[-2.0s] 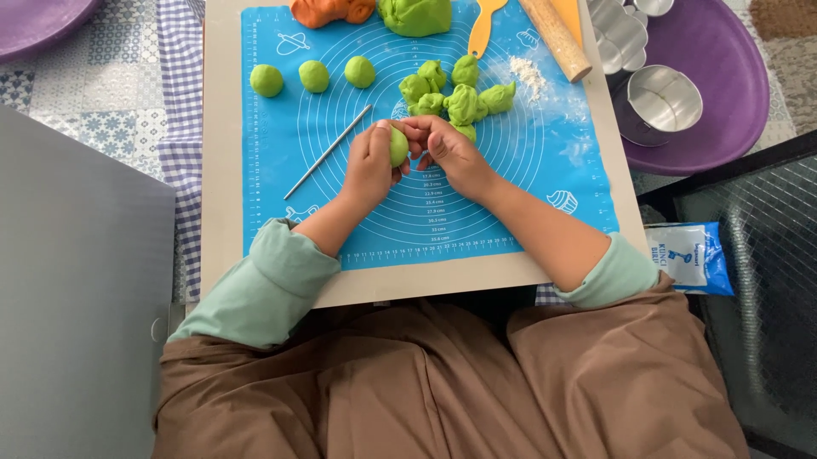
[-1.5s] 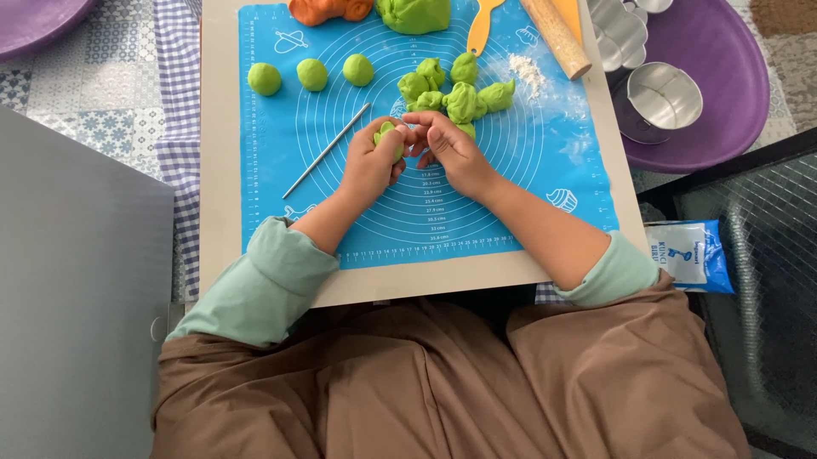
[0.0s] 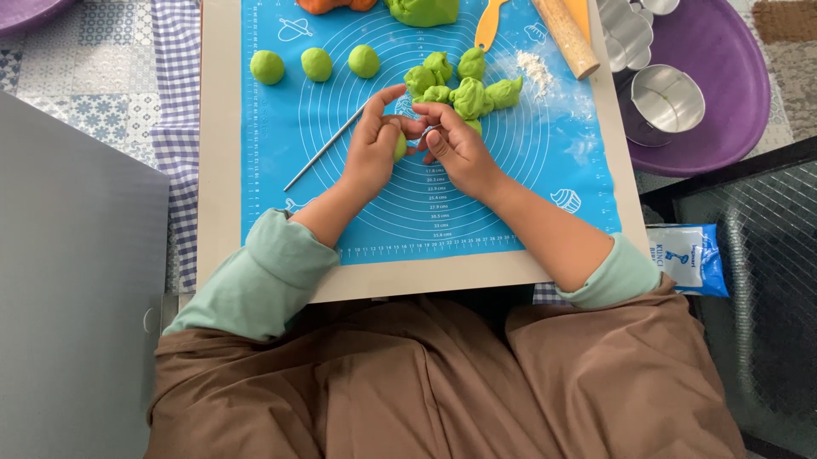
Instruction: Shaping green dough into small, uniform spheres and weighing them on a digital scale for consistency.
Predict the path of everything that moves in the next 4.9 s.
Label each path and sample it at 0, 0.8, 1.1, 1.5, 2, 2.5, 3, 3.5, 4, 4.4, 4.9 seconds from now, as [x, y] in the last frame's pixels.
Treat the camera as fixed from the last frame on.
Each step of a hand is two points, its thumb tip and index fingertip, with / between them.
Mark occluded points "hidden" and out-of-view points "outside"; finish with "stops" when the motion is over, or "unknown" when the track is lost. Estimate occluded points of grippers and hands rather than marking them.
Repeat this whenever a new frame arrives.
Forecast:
smooth green dough ball: [398, 145] [402, 134] [402, 144] [414, 148] [409, 133] [395, 142] [403, 143] [419, 126] [427, 114] [424, 125] [421, 130]
left hand: [391, 123]/[405, 87] [391, 110]/[409, 94] [391, 129]/[400, 93] [411, 126]/[435, 103] [398, 112]/[416, 106] [391, 113]/[409, 125] [393, 118]/[417, 107] [401, 116]/[418, 97] [406, 108]/[419, 101] [413, 110]/[416, 110] [418, 124]/[424, 88]
right hand: [429, 131]/[415, 106] [424, 136]/[421, 101] [398, 166]/[398, 118] [403, 166]/[405, 126] [407, 151]/[406, 103] [407, 153]/[405, 105] [393, 175]/[392, 125] [421, 135]/[422, 102] [433, 130]/[435, 94] [432, 130]/[424, 98] [433, 130]/[419, 111]

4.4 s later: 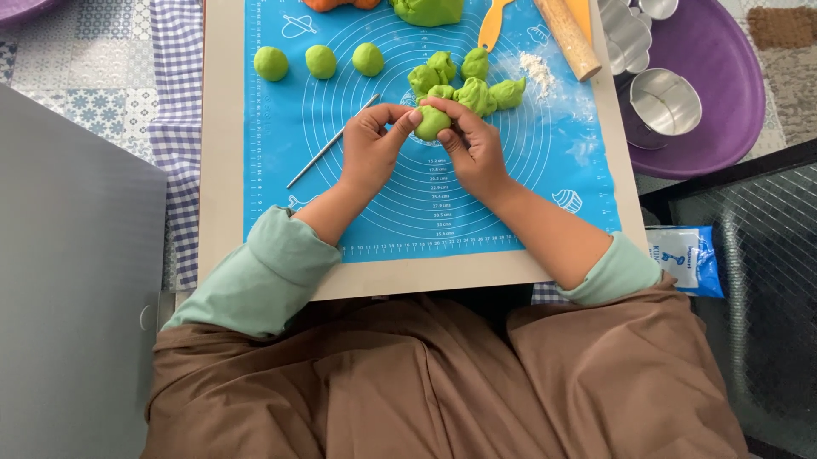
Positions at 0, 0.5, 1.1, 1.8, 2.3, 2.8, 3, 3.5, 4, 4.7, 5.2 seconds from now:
smooth green dough ball: [430, 122] [427, 128] [407, 130] [404, 139] [401, 136] [406, 132] [406, 135] [407, 133] [397, 128] [410, 149] hidden
left hand: [419, 108]/[422, 108] [425, 122]/[431, 86] [400, 102]/[421, 119] [401, 124]/[420, 121] [390, 126]/[404, 95] [404, 105]/[420, 109] [397, 105]/[421, 115] [401, 133]/[418, 109] [420, 126]/[420, 118] [374, 109]/[386, 84] [340, 103]/[349, 89]
right hand: [439, 128]/[431, 96] [440, 128]/[425, 109] [434, 130]/[438, 100] [432, 129]/[435, 101] [431, 128]/[432, 100] [431, 131]/[431, 107] [429, 130]/[428, 106] [430, 131]/[428, 108] [427, 132]/[427, 107] [403, 160]/[394, 134] [337, 201]/[346, 189]

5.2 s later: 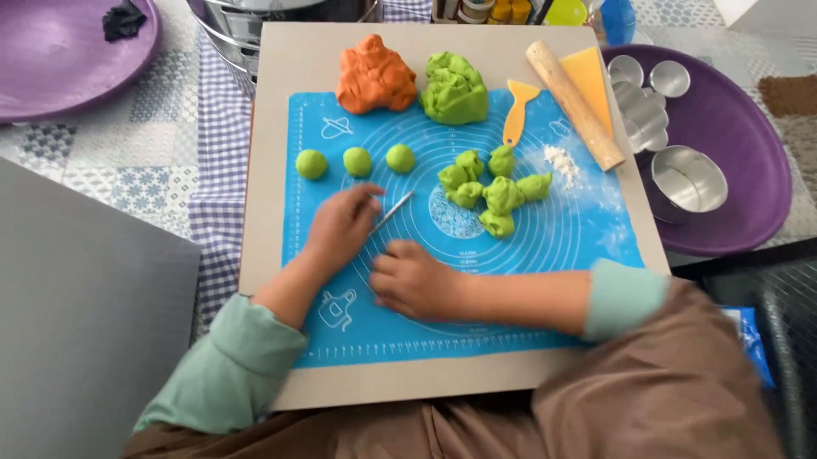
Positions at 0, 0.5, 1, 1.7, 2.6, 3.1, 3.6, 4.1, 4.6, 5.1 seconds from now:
smooth green dough ball: hidden hidden hidden hidden hidden [430, 310] [423, 305] [415, 300] [408, 294] [421, 299]
thin metal stick: [387, 215] [398, 232] [379, 234] [384, 211] [376, 207] stops
left hand: [376, 205]/[384, 192] [371, 203]/[382, 193] [368, 256]/[395, 215] [380, 221]/[391, 210] [379, 220]/[387, 209] [371, 217]/[382, 205] stops
right hand: [372, 303]/[379, 288] [355, 307]/[372, 300] [372, 285]/[390, 278] [387, 330]/[400, 324] [392, 254]/[408, 248] [404, 319]/[418, 310] [366, 329]/[381, 323] [344, 284]/[356, 281] [385, 311]/[391, 289] [397, 309]/[416, 298]

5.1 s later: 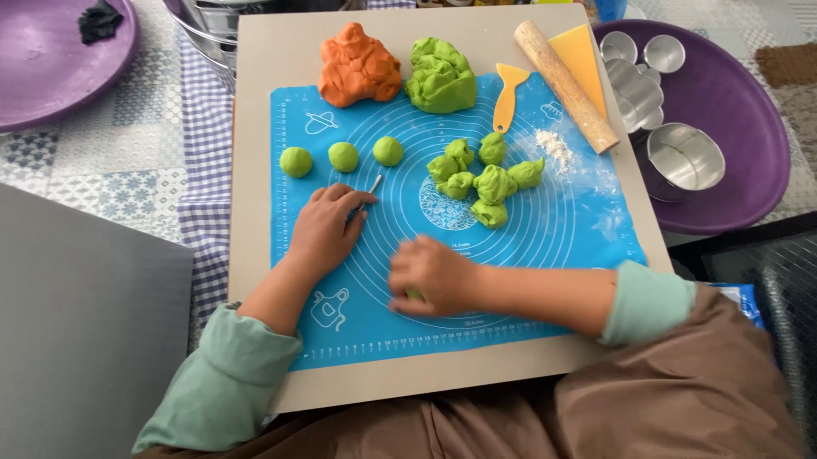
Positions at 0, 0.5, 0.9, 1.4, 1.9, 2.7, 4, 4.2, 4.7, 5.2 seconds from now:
smooth green dough ball: [415, 295] [403, 283] [401, 212] [404, 207] [406, 202] [397, 201] [426, 128] [408, 129] [302, 127] [289, 127]
thin metal stick: [364, 201] [359, 206] [375, 203] [393, 199] stops
left hand: [361, 213]/[371, 201] [364, 215]/[371, 201] [394, 209]/[404, 177] [395, 177]/[416, 166] [387, 182]/[411, 162] [378, 179]/[410, 167] [421, 227]/[431, 220] [422, 227]/[430, 223] [427, 230]/[434, 226] [428, 233]/[435, 229]
right hand: [390, 306]/[409, 294] [404, 303]/[390, 277] [410, 204]/[396, 188] [415, 199]/[413, 179] [415, 202]/[418, 177] [395, 221]/[405, 186] [420, 150]/[412, 116] [405, 148]/[397, 119] [317, 141]/[285, 123] [306, 135]/[274, 124]

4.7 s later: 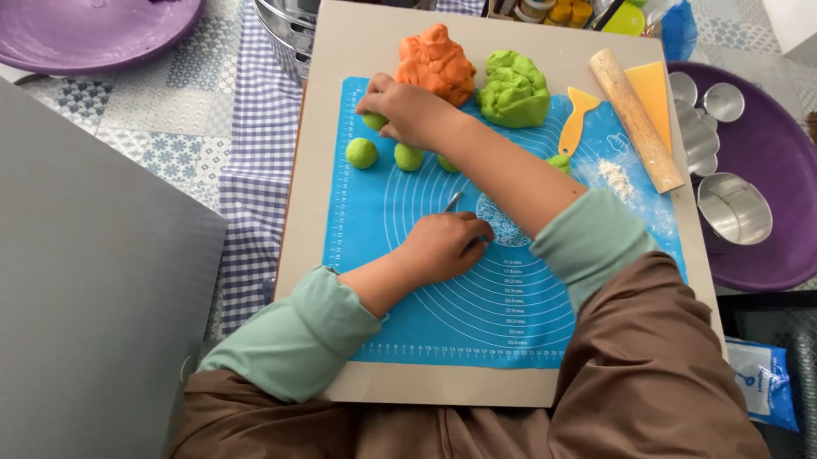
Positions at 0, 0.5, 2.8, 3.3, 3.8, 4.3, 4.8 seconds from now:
orange dough lump: [435, 64] [435, 64] [431, 46] [420, 47] [414, 35] [431, 38] [431, 38]
large green dough lump: [513, 91] [513, 91] [513, 91] [513, 91] [513, 91] [498, 89] [526, 52]
right hand: [387, 135]/[360, 112] [376, 127]/[347, 112] [432, 0]/outside [424, 103]/[398, 34] [426, 45]/[406, 12] [479, 137]/[489, 70] [511, 42]/[534, 14]

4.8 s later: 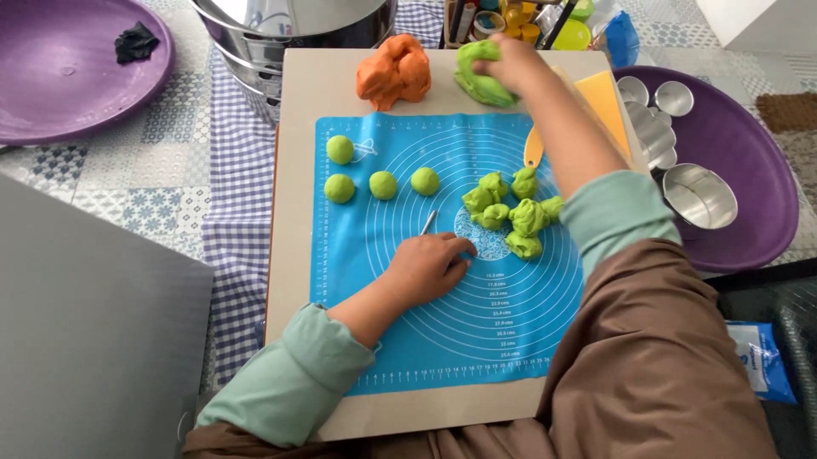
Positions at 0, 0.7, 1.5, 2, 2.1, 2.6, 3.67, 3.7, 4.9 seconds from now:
small green dough piece: [476, 200] [476, 200] [503, 192] [525, 173] [526, 169] [508, 183] stops
small green dough piece: [493, 186] [493, 186] [520, 165] [538, 152] [540, 153] [536, 161] [515, 175] stops
small green dough piece: [493, 215] [493, 215] [498, 212] [532, 170] [533, 169] [548, 145] [540, 178] [536, 189] [463, 301]
left hand: [467, 260]/[473, 254] [466, 264]/[473, 255] [467, 262]/[473, 254] [466, 262]/[471, 253] [466, 261]/[471, 253] [466, 262]/[472, 252] [463, 258]/[470, 252] [462, 256]/[469, 251] [451, 227]/[459, 212]
right hand: [469, 67]/[486, 39] [450, 160]/[464, 89] [473, 196]/[495, 187] [511, 154]/[536, 155] [514, 151]/[536, 160] [525, 132]/[536, 154] [516, 158]/[522, 165] [509, 166]/[516, 183] [465, 311]/[453, 276]

